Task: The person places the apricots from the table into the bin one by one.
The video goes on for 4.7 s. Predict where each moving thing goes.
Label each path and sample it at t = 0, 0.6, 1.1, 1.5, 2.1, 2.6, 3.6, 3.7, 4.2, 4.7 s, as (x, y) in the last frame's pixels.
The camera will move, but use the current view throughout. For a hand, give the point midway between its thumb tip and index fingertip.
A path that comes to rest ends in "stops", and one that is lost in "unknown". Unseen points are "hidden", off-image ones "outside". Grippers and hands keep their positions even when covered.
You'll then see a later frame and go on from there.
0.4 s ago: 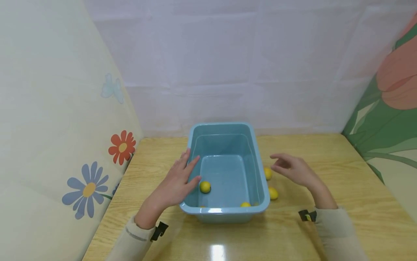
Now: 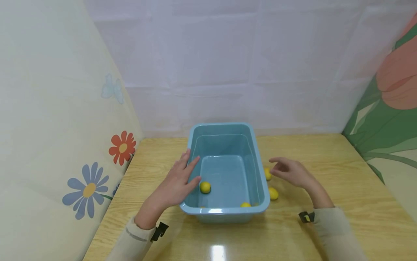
small yellow apricot: (267, 174) (267, 174) (267, 174) (268, 173) (268, 173) (270, 169) (272, 160) (271, 158) (266, 157) (260, 158)
right hand: (263, 166) (262, 169) (261, 172) (260, 173) (261, 173) (264, 170) (265, 160) (265, 158) (260, 158) (253, 160)

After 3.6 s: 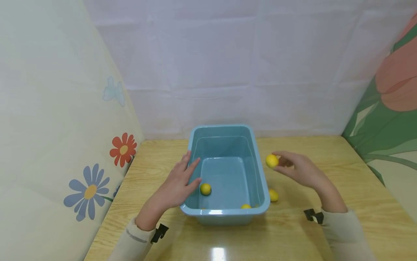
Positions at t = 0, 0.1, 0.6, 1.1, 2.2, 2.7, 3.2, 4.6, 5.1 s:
small yellow apricot: (272, 161) (271, 160) (266, 158) (260, 159) (245, 172) (215, 205) stops
right hand: (266, 161) (265, 160) (260, 159) (254, 161) (242, 165) (248, 162) (259, 160) (267, 176) (268, 182)

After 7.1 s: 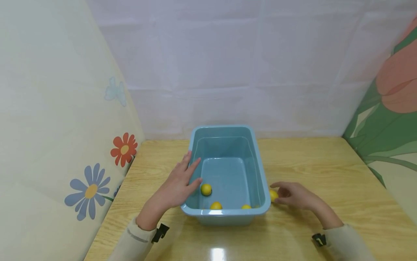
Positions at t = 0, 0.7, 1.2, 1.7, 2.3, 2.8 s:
small yellow apricot: (274, 195) (274, 194) (275, 191) (277, 185) (278, 177) hidden
right hand: (266, 195) (265, 197) (267, 193) (269, 186) (271, 178) unknown

